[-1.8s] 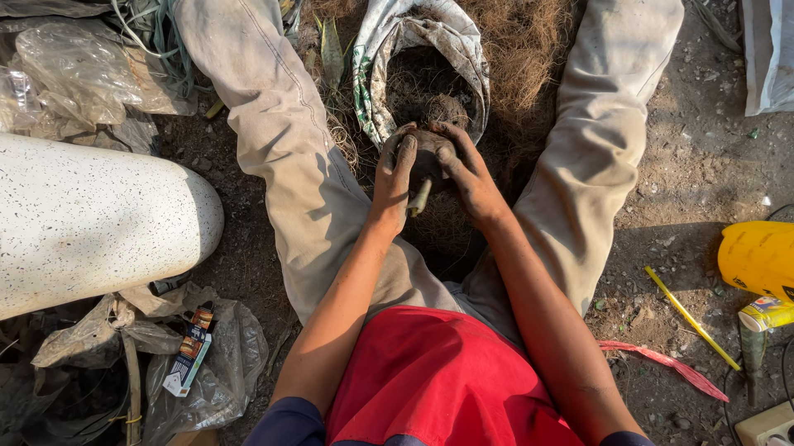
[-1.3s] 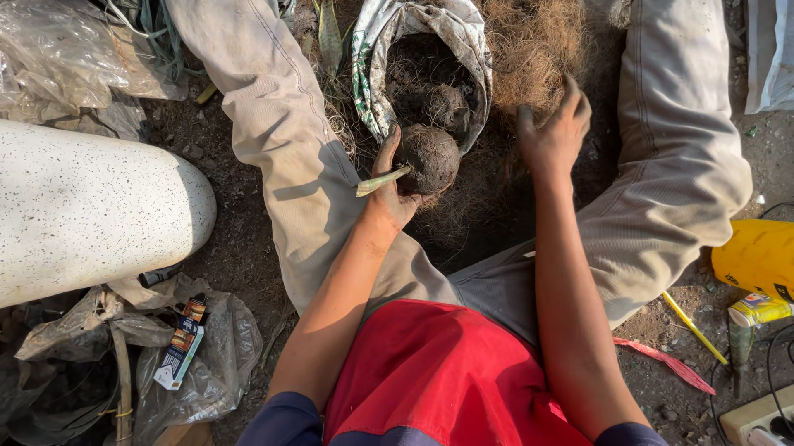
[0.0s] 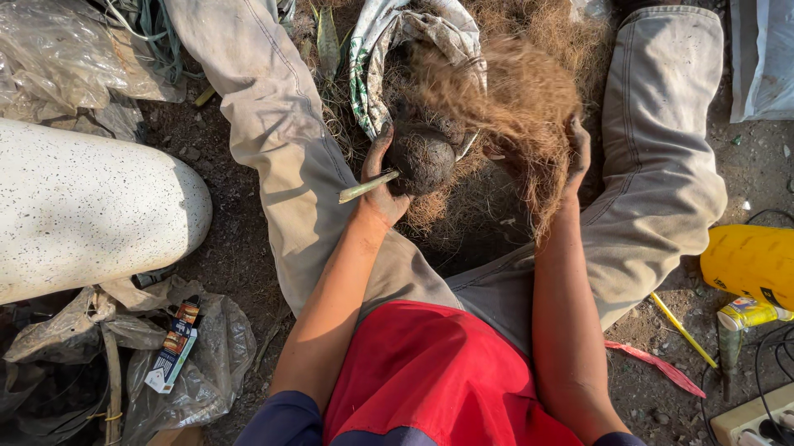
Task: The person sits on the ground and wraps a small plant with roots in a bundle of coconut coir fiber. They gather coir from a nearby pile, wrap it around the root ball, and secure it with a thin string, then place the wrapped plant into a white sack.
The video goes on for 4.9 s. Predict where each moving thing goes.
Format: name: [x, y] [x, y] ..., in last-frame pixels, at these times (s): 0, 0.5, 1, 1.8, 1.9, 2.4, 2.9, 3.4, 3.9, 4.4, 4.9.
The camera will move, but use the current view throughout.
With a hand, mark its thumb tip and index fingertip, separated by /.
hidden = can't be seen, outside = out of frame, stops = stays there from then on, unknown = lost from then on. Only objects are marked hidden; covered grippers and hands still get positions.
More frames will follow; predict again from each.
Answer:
small plant with round soil root ball: [421, 162] [424, 162] [403, 153] [405, 141] [410, 145] [405, 148] [403, 161] [396, 168] [441, 137] [416, 149] [420, 144]
bundle of brown coconut coir fiber: [509, 105] [470, 118] [474, 115] [408, 125] [419, 120] [477, 115] [404, 171] [387, 177] [478, 150] [455, 153] [426, 144]
left hand: [383, 136]/[407, 124] [424, 182]/[398, 131] [365, 129]/[388, 106] [376, 143]/[393, 130] [378, 145]/[377, 136] [364, 142]/[387, 136] [374, 133]/[404, 134] [359, 147]/[387, 146] [368, 130]/[373, 141] [374, 132]/[413, 124] [394, 151]/[390, 121]
right hand: [580, 125]/[543, 104] [521, 132]/[516, 104] [525, 107]/[487, 96] [450, 144]/[464, 116] [458, 129]/[463, 117] [551, 119]/[528, 92] [445, 145]/[451, 103] [394, 210]/[398, 135] [491, 126]/[459, 110] [470, 167]/[465, 108] [427, 145]/[446, 102]

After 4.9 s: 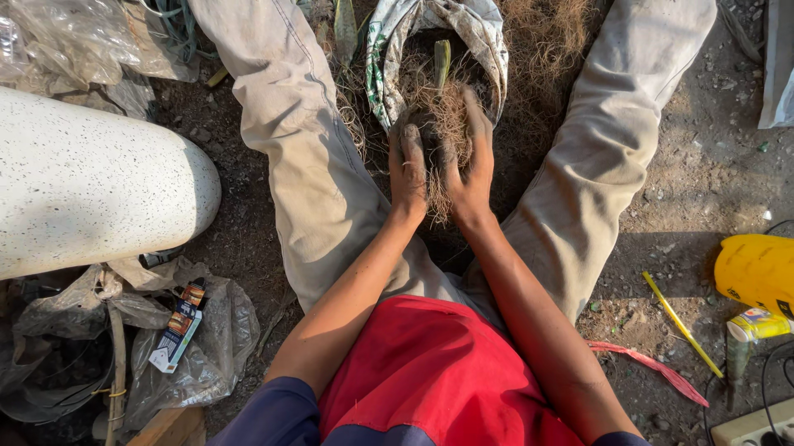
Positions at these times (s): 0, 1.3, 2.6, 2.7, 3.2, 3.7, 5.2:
small plant with round soil root ball: [437, 139] [425, 131] [433, 144] [434, 150] [416, 141] [380, 127] [423, 142]
bundle of brown coconut coir fiber: [443, 139] [436, 150] [442, 165] [442, 167] [435, 154] [404, 131] [438, 157]
left hand: [410, 144]/[408, 112] [375, 131]/[408, 121] [390, 127]/[422, 120] [392, 127]/[424, 120] [377, 127]/[408, 116] [344, 128]/[374, 110] [380, 132]/[406, 121]
right hand: [444, 140]/[467, 97] [530, 86]/[543, 65] [507, 149]/[507, 120] [513, 142]/[513, 133] [583, 112]/[573, 111] [619, 114]/[611, 110] [525, 119]/[531, 116]

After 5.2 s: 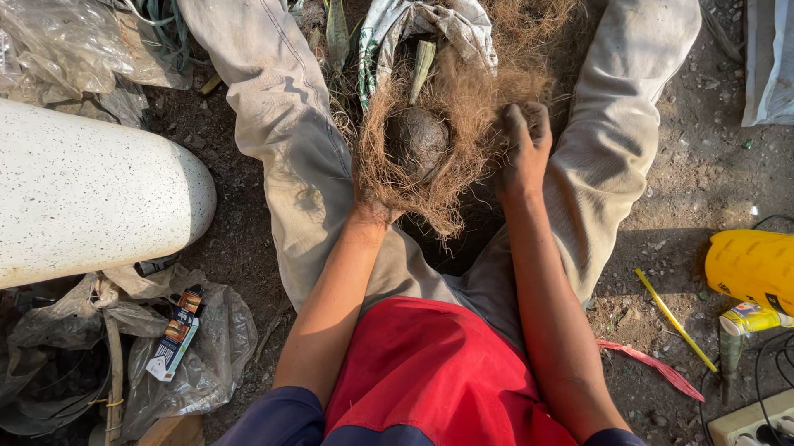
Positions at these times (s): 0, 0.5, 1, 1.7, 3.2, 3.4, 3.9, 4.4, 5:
small plant with round soil root ball: [417, 140] [422, 148] [426, 149] [438, 138] [432, 140] [430, 147] [435, 145] [438, 152] [447, 157]
bundle of brown coconut coir fiber: [432, 155] [439, 158] [433, 151] [438, 138] [432, 140] [430, 147] [435, 145] [438, 152] [447, 157]
left hand: [375, 132]/[399, 121] [386, 128]/[407, 118] [389, 146]/[410, 125] [397, 144]/[412, 132] [388, 125]/[420, 115] [399, 132]/[429, 128] [398, 132]/[433, 131] [408, 138]/[431, 127] [430, 144]/[408, 110]
right hand: [515, 113]/[520, 110] [560, 106]/[551, 76] [487, 79]/[513, 53] [435, 152]/[468, 106] [422, 185]/[517, 102] [429, 189]/[448, 131] [429, 175]/[454, 152] [474, 134]/[500, 128] [495, 137]/[461, 130]

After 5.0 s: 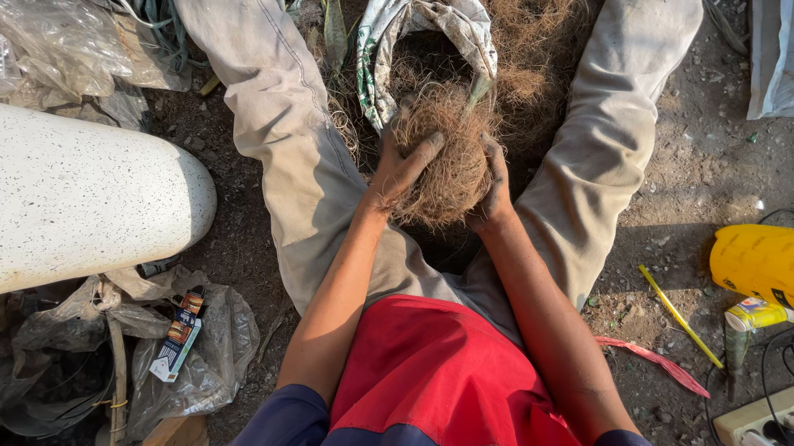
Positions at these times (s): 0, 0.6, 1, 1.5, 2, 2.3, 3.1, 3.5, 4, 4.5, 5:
small plant with round soil root ball: [444, 157] [446, 143] [449, 166] [450, 158] [524, 139] [554, 112] [481, 29] [482, 17] [485, 57] [492, 65] [504, 44]
bundle of brown coconut coir fiber: [444, 157] [446, 143] [449, 166] [450, 158] [528, 140] [557, 113] [481, 24] [482, 12] [485, 57] [492, 65] [504, 44]
left hand: [426, 145]/[405, 110] [453, 163]/[430, 112] [425, 160]/[423, 133] [433, 157]/[429, 129] [536, 115]/[518, 54] [585, 155]/[571, 77] [460, 53]/[429, 27] [460, 47]/[416, 29] [415, 53]/[446, 31] [461, 6]/outside [527, 24]/outside
right hand: [492, 137]/[458, 130] [489, 134]/[465, 120] [490, 132]/[460, 122] [499, 139]/[482, 125] [563, 136]/[533, 107] [596, 111]/[563, 82] [530, 33]/[525, 11] [526, 33]/[544, 10] [541, 36]/[559, 5] [545, 45]/[520, 41] [548, 42]/[526, 37]

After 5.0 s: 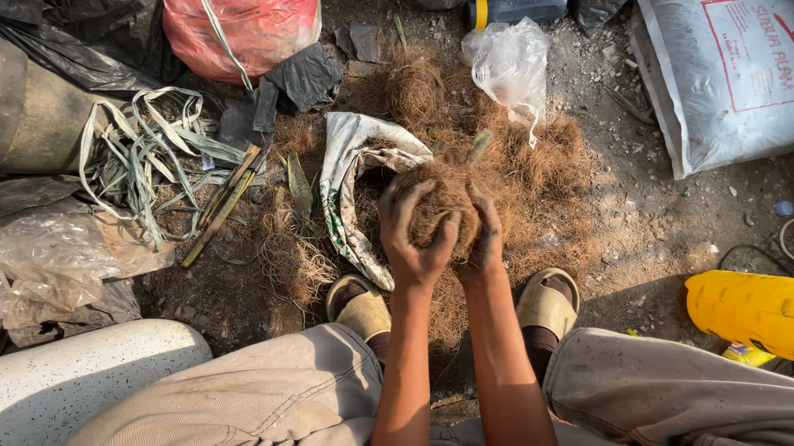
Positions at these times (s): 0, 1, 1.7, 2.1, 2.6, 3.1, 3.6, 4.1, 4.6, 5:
small plant with round soil root ball: [443, 208] [429, 210] [399, 233] [419, 225] [409, 228] [386, 233] [388, 227] [382, 252] [384, 231] [392, 233]
bundle of brown coconut coir fiber: [443, 208] [429, 210] [399, 233] [419, 225] [409, 228] [386, 233] [388, 227] [382, 252] [384, 231] [392, 233]
left hand: [458, 212]/[430, 178] [434, 261]/[381, 211] [341, 244]/[359, 222] [449, 248]/[387, 208] [367, 215]/[356, 199] [360, 226]/[332, 219] [347, 257]/[319, 199] [331, 234]/[362, 215] [377, 234]/[360, 212] [344, 239]/[328, 201]
right hand: [481, 192]/[461, 181] [483, 214]/[466, 183] [436, 209]/[433, 186] [464, 226]/[432, 193] [445, 191]/[443, 196] [406, 205]/[392, 191] [429, 195]/[419, 189] [392, 211]/[372, 201] [420, 202]/[403, 190] [442, 197]/[411, 192]

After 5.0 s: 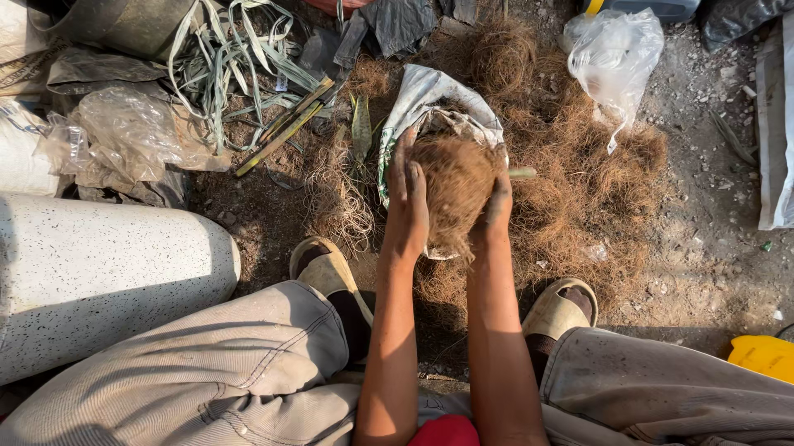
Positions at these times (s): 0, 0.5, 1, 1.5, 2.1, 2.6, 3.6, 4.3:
small plant with round soil root ball: [450, 186] [429, 185] [452, 179] [454, 177] [445, 192] [455, 184] [444, 198] [446, 190]
bundle of brown coconut coir fiber: [450, 186] [429, 185] [452, 179] [454, 177] [445, 192] [455, 184] [444, 198] [446, 190]
left hand: [411, 169]/[401, 135] [420, 172]/[420, 155] [465, 183]/[437, 154] [426, 169]/[398, 139] [435, 174]/[429, 167] [464, 198]/[434, 145] [413, 164]/[419, 157] [440, 167]/[430, 159]
right hand: [508, 167]/[475, 156] [472, 156]/[456, 143] [501, 163]/[477, 148] [499, 159]/[476, 143] [483, 167]/[462, 157] [495, 175]/[471, 158] [480, 167]/[456, 148] [488, 165]/[454, 143]

